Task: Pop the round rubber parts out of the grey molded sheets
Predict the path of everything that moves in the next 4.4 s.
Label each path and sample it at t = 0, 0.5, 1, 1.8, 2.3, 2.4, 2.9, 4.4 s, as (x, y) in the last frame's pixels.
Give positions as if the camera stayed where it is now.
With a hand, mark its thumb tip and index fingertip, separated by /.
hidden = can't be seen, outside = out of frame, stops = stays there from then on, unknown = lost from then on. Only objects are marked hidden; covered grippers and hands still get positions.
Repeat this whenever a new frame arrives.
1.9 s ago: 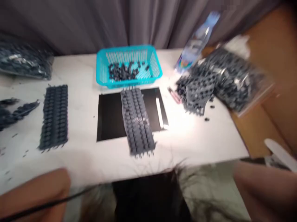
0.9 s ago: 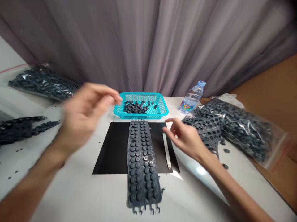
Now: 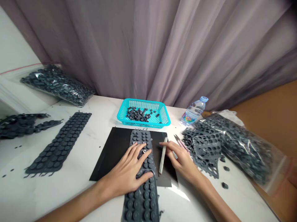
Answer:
slim white trimming tool: (163, 156) (183, 162) (175, 164) (180, 163) (180, 168) (180, 169) (177, 167) (157, 138)
left hand: (150, 174)/(151, 151) (150, 179)/(151, 152) (146, 145)/(147, 139) (146, 148)/(151, 142) (148, 147)/(151, 142) (148, 148)/(151, 142) (147, 148)/(151, 142) (146, 139)/(147, 135)
right hand: (168, 150)/(160, 144) (170, 148)/(161, 144) (161, 153)/(158, 151) (160, 151)/(159, 152) (162, 149)/(158, 149) (162, 149)/(158, 149) (160, 149)/(158, 148) (152, 141)/(150, 140)

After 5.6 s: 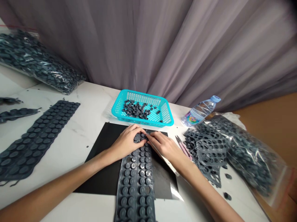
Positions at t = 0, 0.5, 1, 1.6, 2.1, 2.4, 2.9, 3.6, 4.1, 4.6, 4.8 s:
slim white trimming tool: (166, 160) (166, 153) (164, 152) (166, 161) (169, 155) (165, 155) (171, 156) (168, 160) stops
left hand: (145, 139)/(147, 134) (145, 140)/(146, 135) (145, 139)/(146, 135) (145, 140)/(146, 135) (145, 139)/(145, 131) (145, 137)/(141, 131) (146, 136)/(143, 133) (148, 140)/(147, 134) stops
right hand: (151, 143)/(144, 135) (153, 143)/(149, 139) (152, 144)/(149, 141) (150, 144)/(145, 134) (155, 143)/(152, 136) (152, 145)/(150, 142) (157, 143)/(155, 139) (155, 146)/(153, 140) (154, 147)/(151, 142) (154, 146)/(151, 141) (153, 146)/(150, 136)

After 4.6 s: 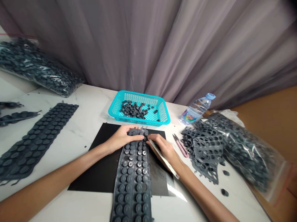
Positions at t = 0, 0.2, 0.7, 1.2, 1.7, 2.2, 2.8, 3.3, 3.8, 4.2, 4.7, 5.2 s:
grey molded rubber sheet: (134, 171) (133, 171) (135, 171) (135, 171) (134, 172) (133, 178) (134, 179) stops
slim white trimming tool: (163, 158) (163, 158) (164, 159) (165, 159) (162, 160) (163, 159) (163, 160) (163, 161) (162, 161) (161, 161) (161, 165) (172, 156)
right hand: (150, 144)/(147, 140) (150, 144)/(146, 134) (151, 142)/(147, 132) (152, 146)/(150, 140) (150, 145)/(148, 142) (152, 145)/(148, 139) (150, 146)/(148, 143) (150, 146)/(147, 143) (150, 146)/(147, 142) (150, 146)/(146, 136) (149, 144)/(146, 135) (159, 140)/(156, 131)

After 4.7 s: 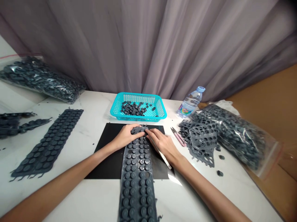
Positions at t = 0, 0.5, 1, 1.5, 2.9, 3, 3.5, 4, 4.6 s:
slim white trimming tool: (161, 154) (169, 145) (161, 153) (160, 152) (160, 154) (160, 154) (159, 152) (162, 155) (192, 138)
right hand: (149, 138)/(145, 130) (157, 133)/(154, 126) (149, 140)/(147, 137) (149, 139)/(146, 134) (149, 141)/(147, 138) (149, 141)/(147, 138) (148, 140)/(146, 133) (149, 136)/(147, 130) (185, 130)/(185, 127)

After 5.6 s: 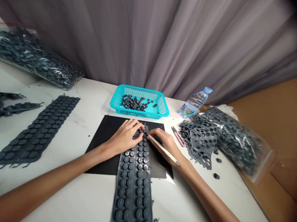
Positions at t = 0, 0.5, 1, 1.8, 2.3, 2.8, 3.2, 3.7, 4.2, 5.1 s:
slim white trimming tool: (163, 149) (162, 147) (161, 147) (161, 157) (196, 140) (164, 150) (163, 149) (163, 154) (175, 148) (162, 152)
right hand: (150, 138)/(148, 136) (149, 138)/(147, 136) (149, 137)/(147, 137) (151, 133)/(148, 127) (187, 129)/(189, 122) (150, 140)/(150, 138) (150, 140)/(149, 138) (148, 139)/(147, 134) (158, 133)/(157, 130) (149, 139)/(147, 135)

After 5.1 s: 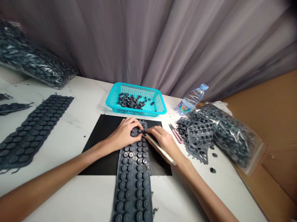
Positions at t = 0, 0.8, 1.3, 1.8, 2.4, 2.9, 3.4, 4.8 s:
slim white trimming tool: (161, 149) (179, 139) (167, 150) (164, 150) (163, 160) (190, 137) (165, 153) (190, 138)
right hand: (147, 137)/(145, 133) (174, 123)/(174, 121) (153, 137)/(152, 136) (149, 141)/(148, 139) (147, 140)/(144, 135) (184, 125)/(184, 119) (149, 142)/(147, 140) (184, 127)/(184, 122)

